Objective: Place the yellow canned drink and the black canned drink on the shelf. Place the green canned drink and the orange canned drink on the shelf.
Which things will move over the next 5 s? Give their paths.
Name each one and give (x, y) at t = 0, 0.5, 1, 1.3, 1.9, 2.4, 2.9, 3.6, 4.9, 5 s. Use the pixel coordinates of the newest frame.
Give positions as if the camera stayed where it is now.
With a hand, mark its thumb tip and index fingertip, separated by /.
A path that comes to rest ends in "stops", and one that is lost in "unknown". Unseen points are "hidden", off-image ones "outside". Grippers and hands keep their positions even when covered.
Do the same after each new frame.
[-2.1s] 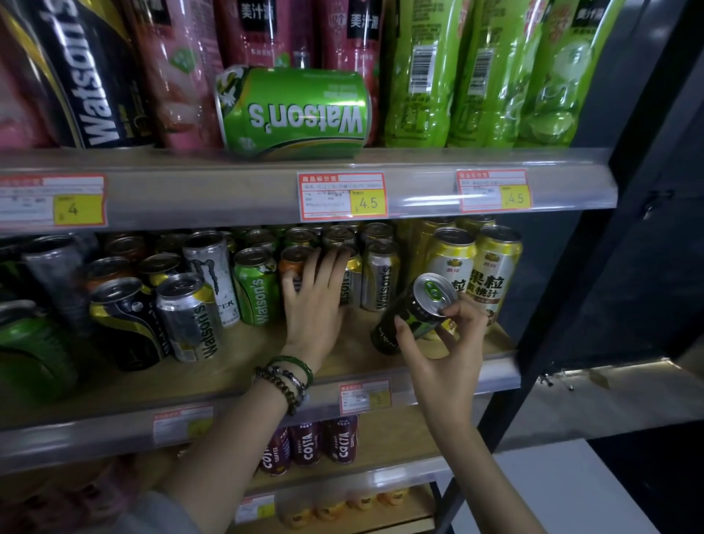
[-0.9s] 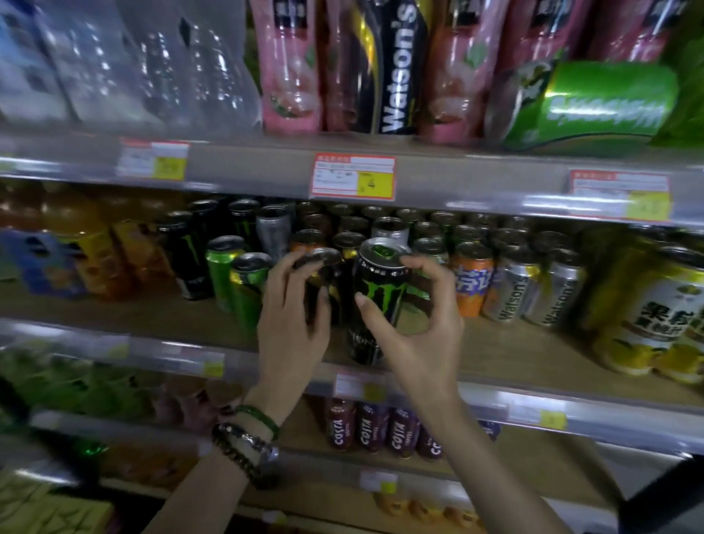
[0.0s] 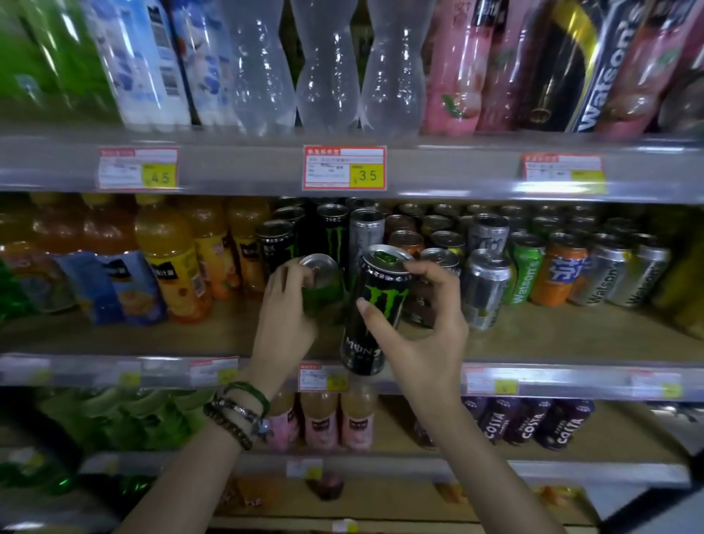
black Monster can: (374, 309) (323, 274) (335, 268) (329, 255) stops
green Watson's can: (319, 286) (242, 295) (248, 299) (255, 298) (272, 301) (351, 314) (463, 315) (556, 303) (568, 283) (566, 278)
orange Fanta can: (559, 270) (559, 270) (559, 270) (559, 270) (559, 270) (559, 270) (559, 270) (573, 274) (676, 301) (681, 300)
left hand: (317, 308)/(315, 283) (267, 291)/(224, 265) (274, 297)/(234, 267) (280, 298)/(242, 268) (301, 295)/(258, 265) (374, 308)/(343, 274) (487, 308)/(455, 275) (580, 293)/(544, 271) (571, 321)/(573, 258) (564, 316)/(570, 252)
right hand: (367, 298)/(411, 263) (305, 271)/(331, 244) (331, 280)/(351, 225) (339, 277)/(348, 228) (362, 264)/(378, 239) (433, 309)/(439, 283) (525, 310)/(533, 281) (561, 288)/(587, 273) (653, 301)/(684, 280) (660, 304)/(684, 279)

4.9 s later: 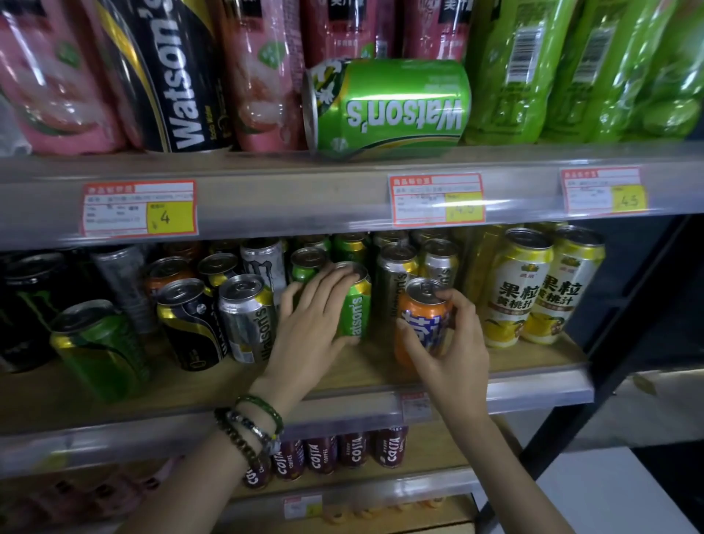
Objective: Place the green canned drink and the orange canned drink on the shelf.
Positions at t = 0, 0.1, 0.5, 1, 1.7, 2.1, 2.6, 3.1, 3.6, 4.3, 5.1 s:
green Watson's can: (350, 302) (353, 296) (359, 282) (346, 270) stops
orange Fanta can: (421, 320) (423, 319) (422, 320) (353, 329) (213, 358) (125, 351) (124, 347) (105, 338) (116, 326) stops
black Watson's can: (191, 324) (191, 324) (191, 324) (174, 332) (143, 347) outside outside outside (57, 377) (182, 347) (154, 369)
silver Watson's can: (249, 317) (249, 317) (249, 317) (249, 317) (249, 317) (249, 317) (249, 317) (249, 317) (240, 313) (346, 309) (334, 321)
left hand: (356, 343)/(349, 274) (355, 336)/(351, 268) (347, 316)/(343, 251) (236, 306)/(200, 271) (193, 350)/(131, 324) (21, 367)/outside (1, 373)/outside (12, 374)/outside (97, 361)/(51, 315) (214, 335)/(177, 295) (194, 356)/(148, 313)
right hand: (403, 322)/(440, 294) (405, 325)/(440, 293) (396, 328)/(436, 293) (328, 341)/(373, 298) (206, 368)/(254, 314) (127, 361)/(169, 311) (166, 381)/(170, 302) (157, 364)/(160, 291) (221, 340)/(242, 280) (324, 328)/(358, 280) (250, 301)/(266, 244)

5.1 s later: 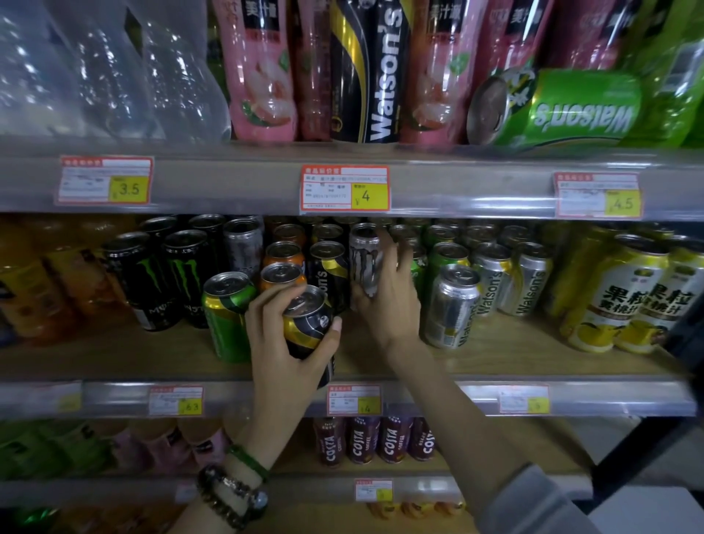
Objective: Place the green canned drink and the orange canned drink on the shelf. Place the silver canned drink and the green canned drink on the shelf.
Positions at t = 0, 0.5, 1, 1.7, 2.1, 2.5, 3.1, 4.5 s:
black Watson's can: (309, 330) (318, 327) (353, 308) (363, 308) (369, 290) (371, 281) (366, 271) (366, 271)
white Monster can: (366, 259) (370, 272) (443, 307) (457, 310) (459, 308) (474, 312) (439, 324) (223, 289)
green Watson's can: (230, 315) (230, 315) (230, 315) (230, 315) (230, 315) (230, 315) (230, 315) (127, 319)
left hand: (336, 324)/(303, 283) (343, 318)/(313, 281) (376, 301)/(352, 267) (372, 332)/(366, 278) (362, 331)/(370, 265) (352, 322)/(364, 256) (331, 282)/(326, 256) (150, 320)/(94, 272)
right hand: (355, 286)/(376, 235) (361, 288)/(376, 274) (431, 292)/(463, 264) (451, 297)/(478, 270) (455, 295)/(484, 269) (467, 298)/(503, 271) (433, 304)/(463, 277) (210, 277)/(246, 260)

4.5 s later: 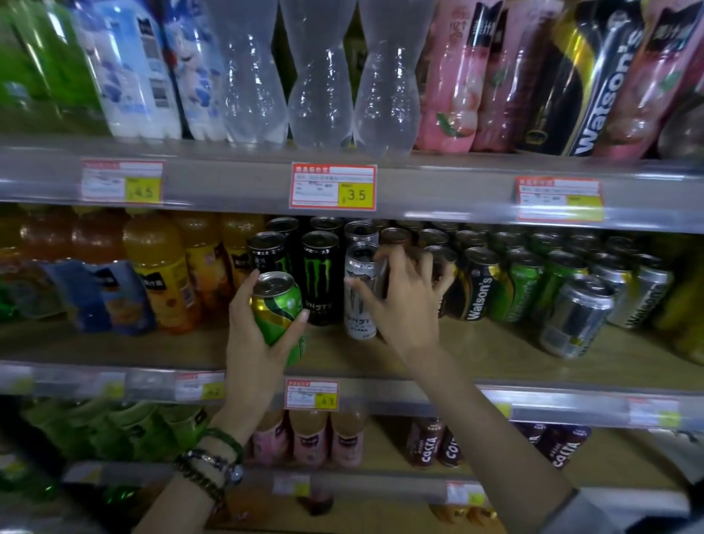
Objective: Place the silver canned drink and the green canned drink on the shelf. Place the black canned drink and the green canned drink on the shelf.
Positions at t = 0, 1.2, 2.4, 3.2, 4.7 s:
silver Watson's can: (575, 316) (575, 316) (623, 318) (623, 319) outside
green Watson's can: (278, 315) (419, 325) (555, 321) (543, 310) (557, 316)
left hand: (306, 317)/(258, 270) (444, 338)/(396, 285) (577, 326)/(523, 278) (559, 340)/(510, 279) (617, 296)/(596, 290)
right hand: (350, 278)/(384, 263) (459, 299)/(457, 274) (591, 337)/(637, 286) (589, 347)/(655, 287) outside

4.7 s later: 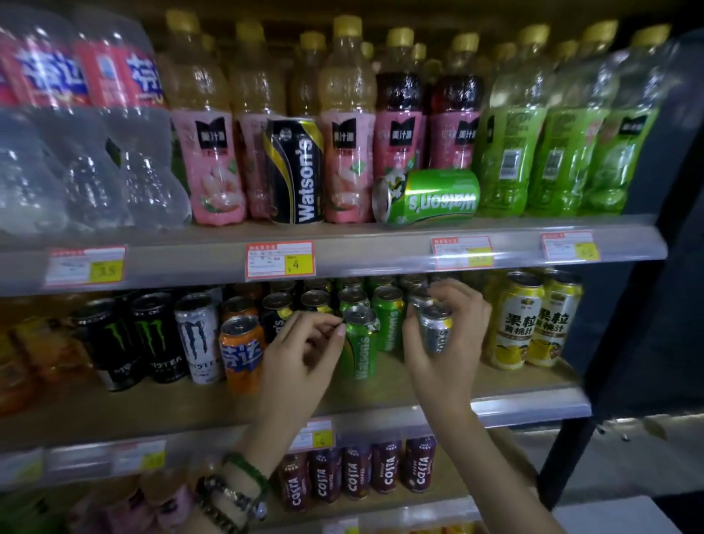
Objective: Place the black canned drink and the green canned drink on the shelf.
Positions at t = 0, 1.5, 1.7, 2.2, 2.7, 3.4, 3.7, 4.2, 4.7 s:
black Watson's can: (295, 171) (315, 144) (322, 153) (356, 307) (329, 366) (323, 350) stops
green Watson's can: (427, 196) (417, 204) (438, 164) (446, 283) (412, 362) (407, 360) (403, 358) (398, 356) (397, 339)
left hand: (343, 328)/(339, 325) (351, 148)/(296, 85) (364, 154)/(298, 93) (394, 307)/(327, 258) (357, 368)/(314, 337) (344, 347)/(309, 332) (342, 345)/(312, 328) (331, 369)/(312, 323) (330, 372)/(311, 321)
right hand: (415, 311)/(429, 291) (446, 214)/(392, 189) (423, 194)/(435, 134) (426, 284)/(477, 234) (395, 370)/(429, 336) (391, 364)/(423, 340) (388, 360)/(419, 338) (397, 399)/(411, 333) (398, 379)/(408, 322)

